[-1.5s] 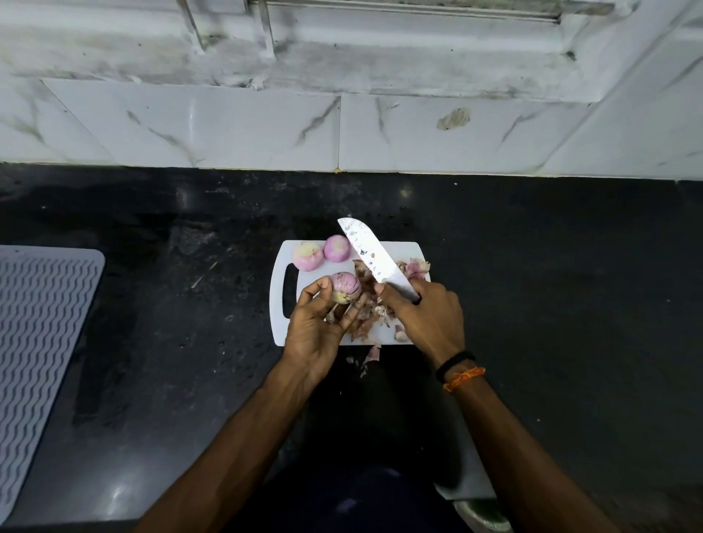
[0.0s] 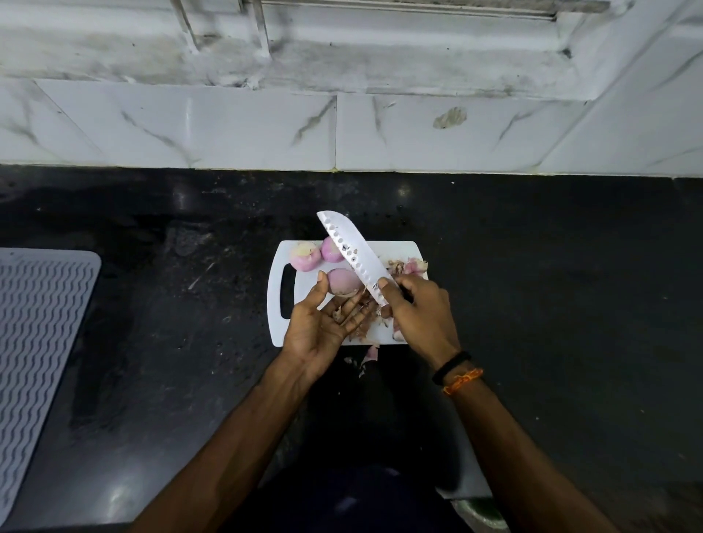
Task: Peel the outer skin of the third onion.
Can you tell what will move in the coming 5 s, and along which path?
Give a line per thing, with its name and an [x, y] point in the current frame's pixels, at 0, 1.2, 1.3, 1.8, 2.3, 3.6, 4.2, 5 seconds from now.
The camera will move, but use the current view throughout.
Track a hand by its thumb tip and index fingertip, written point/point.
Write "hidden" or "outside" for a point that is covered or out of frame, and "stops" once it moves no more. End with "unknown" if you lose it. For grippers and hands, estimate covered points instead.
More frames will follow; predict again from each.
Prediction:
kitchen knife with black handle: [367, 269] [364, 266] [363, 266] [363, 266] [362, 272] [356, 277] [351, 279] [386, 267]
small red onion: [344, 282] [345, 289] [345, 289] [340, 286] [340, 287] [336, 291] [332, 293] [338, 282]
left hand: [330, 274]/[353, 280] [339, 279]/[347, 283] [336, 278]/[347, 279] [329, 277]/[342, 280] [330, 278]/[336, 282] [326, 278]/[330, 287] [324, 280]/[341, 294] [324, 275]/[344, 279]
right hand: [382, 279]/[385, 301] [356, 276]/[378, 286] [357, 275]/[376, 282] [360, 283]/[377, 307] [363, 284]/[380, 300] [349, 289]/[374, 296] [343, 288]/[371, 296] [384, 299]/[391, 288]

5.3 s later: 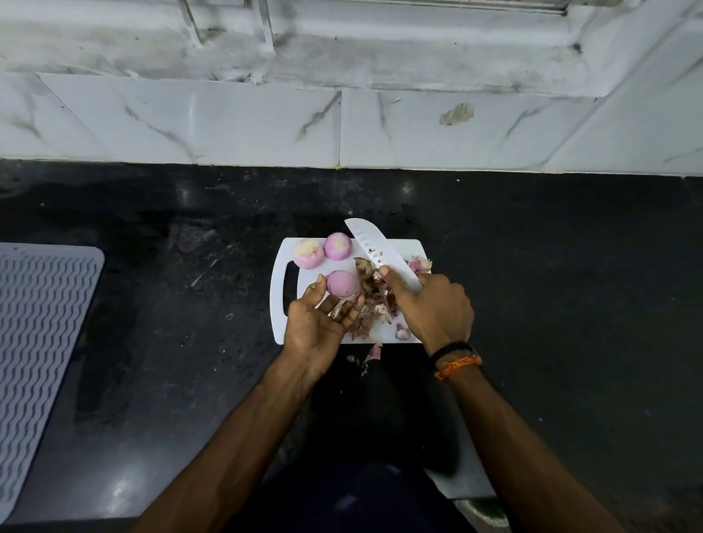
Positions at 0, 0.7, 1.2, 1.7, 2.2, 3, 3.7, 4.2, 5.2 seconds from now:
kitchen knife with black handle: [393, 264] [395, 272] [386, 260] [374, 261] [362, 263] [356, 275] [354, 272] [352, 272] [348, 266]
left hand: [330, 280]/[344, 279] [327, 284]/[342, 281] [323, 275]/[345, 280] [319, 269]/[351, 277] [334, 271]/[346, 268] [335, 277]/[339, 269] [331, 271]/[342, 269] [336, 273]/[345, 280] [337, 276]/[345, 274]
right hand: [387, 266]/[411, 287] [392, 308]/[397, 290] [392, 289]/[389, 284] [377, 274]/[396, 303] [372, 276]/[380, 300] [366, 284]/[372, 296] [365, 280]/[374, 298] [362, 280]/[368, 291] [365, 286]/[365, 288]

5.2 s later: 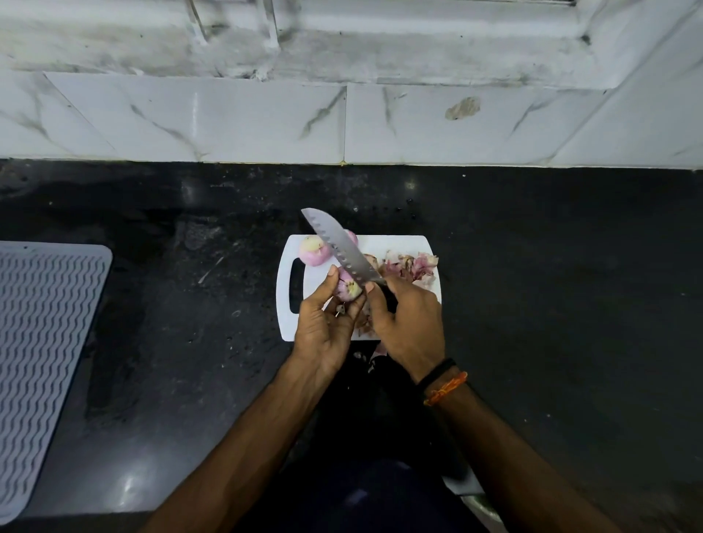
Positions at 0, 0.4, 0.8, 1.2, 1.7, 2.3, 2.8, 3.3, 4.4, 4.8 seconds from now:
kitchen knife with black handle: [355, 262] [371, 257] [352, 260] [356, 254] [368, 247] [371, 255] [350, 276] [393, 251] [366, 264] [363, 256]
left hand: [344, 272]/[352, 270] [343, 275]/[350, 273] [345, 283]/[358, 279] [347, 288]/[354, 279] [356, 288]/[351, 272] [358, 293]/[350, 271] [347, 301]/[349, 272] [346, 300]/[352, 275] [330, 286]/[353, 278] [334, 287]/[351, 279]
right hand: [372, 282]/[372, 284] [386, 277]/[388, 286] [371, 280]/[374, 274] [375, 277]/[379, 285] [388, 269]/[396, 286] [396, 276]/[401, 282] [382, 293]/[386, 291] [395, 267]/[417, 300] [372, 282]/[377, 295] [360, 275]/[380, 300]

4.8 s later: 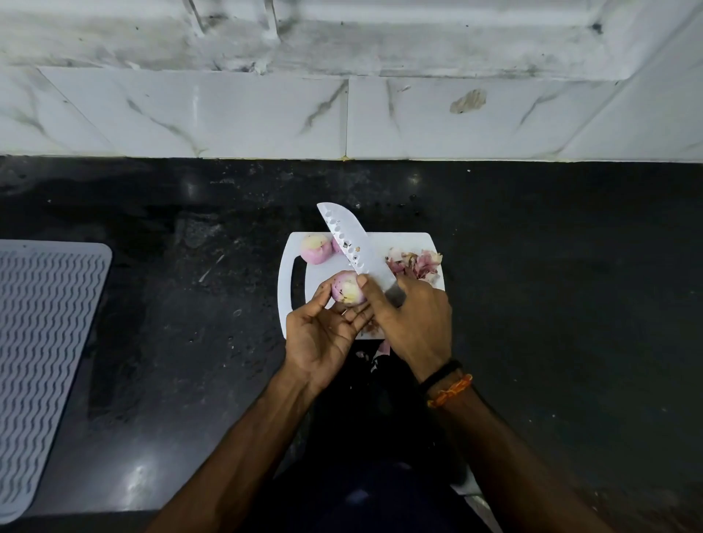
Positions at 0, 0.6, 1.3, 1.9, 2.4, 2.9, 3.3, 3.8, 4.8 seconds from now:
kitchen knife with black handle: [365, 256] [400, 268] [412, 274] [403, 250] [374, 248] [358, 262] [384, 253] [417, 256] [417, 285]
small red onion: [348, 288] [342, 280] [373, 279] [358, 269] [359, 274] [355, 278] [358, 279] [360, 287] [355, 223]
left hand: [335, 287]/[353, 278] [347, 277]/[353, 269] [387, 295]/[363, 269] [360, 271]/[355, 265] [364, 282]/[366, 265] [358, 285]/[361, 273] [357, 287]/[365, 278] [355, 286]/[360, 282] [359, 241]/[358, 211]
right hand: [362, 275]/[383, 300] [383, 307]/[388, 286] [394, 306]/[394, 298] [410, 281]/[403, 288] [396, 280]/[393, 284] [386, 286]/[384, 289] [403, 277]/[410, 295] [426, 280]/[430, 296] [439, 293]/[443, 301]

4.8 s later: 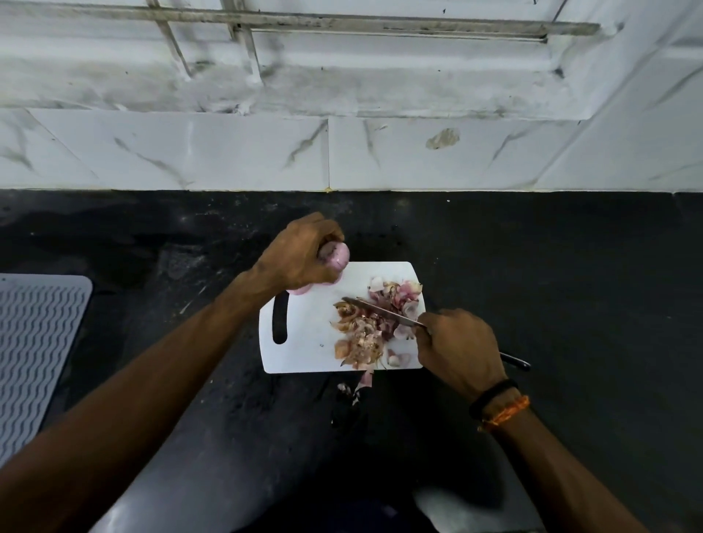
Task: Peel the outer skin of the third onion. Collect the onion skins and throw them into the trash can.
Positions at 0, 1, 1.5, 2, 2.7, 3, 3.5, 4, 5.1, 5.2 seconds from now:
kitchen knife with black handle: [395, 316] [398, 318] [452, 325] [459, 319] [453, 326] [460, 329] stops
small red onion: [334, 256] [321, 301] stops
left hand: [338, 273]/[338, 244] [299, 314]/[303, 304] [325, 334]/[350, 320] [358, 326]/[373, 292] [341, 339]/[345, 326] [348, 397]/[350, 367] [351, 383]/[360, 373] [354, 385]/[324, 339] [375, 344]/[363, 299] [376, 346]/[365, 303]
right hand: [418, 324]/[422, 332] [417, 334]/[404, 340] [457, 344]/[449, 338] [448, 323]/[457, 328] [460, 336]/[471, 327] [377, 382]/[386, 383] [369, 372]/[369, 373] [424, 316]/[412, 299] [403, 324]/[380, 285] [410, 326]/[387, 280]

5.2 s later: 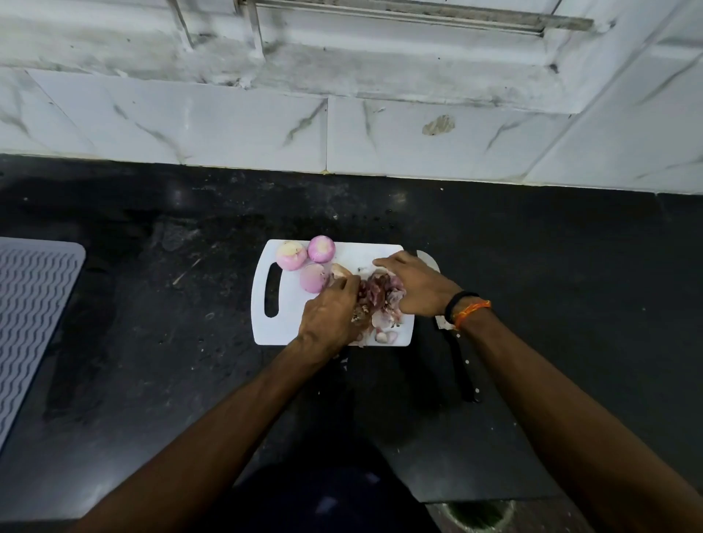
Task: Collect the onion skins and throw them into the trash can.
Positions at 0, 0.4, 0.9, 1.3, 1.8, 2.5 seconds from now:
pile of onion skins: [376, 301] [375, 303] [371, 300] [369, 295] [374, 282] [407, 288]
left hand: [365, 322]/[356, 280] [360, 337]/[353, 263] [356, 323]/[355, 274] [370, 297]/[365, 273] [364, 286]/[363, 280] [398, 288]/[391, 282]
right hand: [398, 304]/[379, 260] [382, 358]/[395, 259] [369, 340]/[380, 270] [363, 334]/[372, 271] [364, 292]/[373, 281] [398, 300]/[407, 290]

